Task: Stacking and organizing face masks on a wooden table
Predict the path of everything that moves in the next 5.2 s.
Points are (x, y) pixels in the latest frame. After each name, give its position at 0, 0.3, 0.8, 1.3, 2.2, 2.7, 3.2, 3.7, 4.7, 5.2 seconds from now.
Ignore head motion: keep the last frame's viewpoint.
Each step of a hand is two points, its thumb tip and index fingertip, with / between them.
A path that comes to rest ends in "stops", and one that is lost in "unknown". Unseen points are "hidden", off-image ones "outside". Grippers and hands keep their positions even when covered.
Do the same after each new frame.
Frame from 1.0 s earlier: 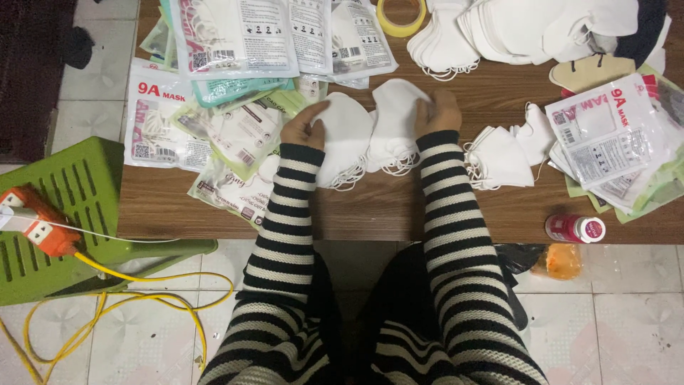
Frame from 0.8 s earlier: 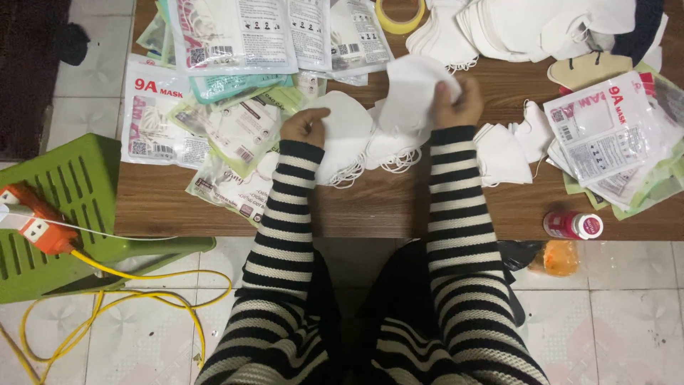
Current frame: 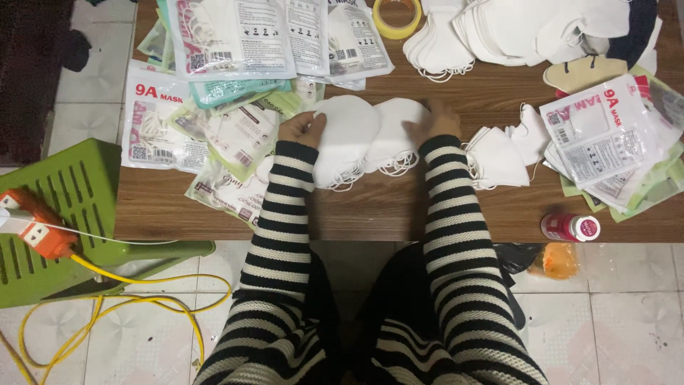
white folded face mask: (399, 128) (399, 128) (409, 95) (357, 133) (341, 119) hidden hidden hidden hidden hidden
white folded face mask: hidden hidden (394, 144) (397, 133) (401, 118) (362, 120) (341, 122) (343, 119) hidden hidden
white folded face mask: hidden hidden hidden hidden hidden hidden (389, 133) (400, 126) (357, 124) (343, 121)
left hand: (320, 116)/(323, 117) (324, 118)/(326, 119) (317, 115)/(316, 112) (329, 114)/(334, 112) (305, 106)/(309, 120) (311, 112)/(316, 115) (307, 110)/(314, 110) (309, 105)/(316, 112) (319, 113)/(324, 111) (312, 109)/(314, 105)
right hand: (406, 125)/(425, 105) (404, 126)/(427, 103) (438, 82)/(450, 79) (378, 110)/(385, 104) (419, 115)/(427, 109) (377, 112)/(391, 99) (394, 102)/(410, 90) (412, 122)/(427, 109) (384, 107)/(387, 107) (411, 103)/(416, 100)

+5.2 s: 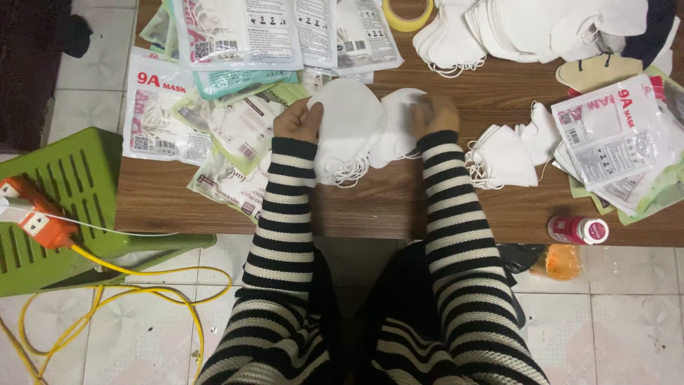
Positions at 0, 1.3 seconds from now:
white folded face mask: (400, 122) (355, 118)
right hand: (418, 101)/(423, 98) (369, 109)/(387, 93)

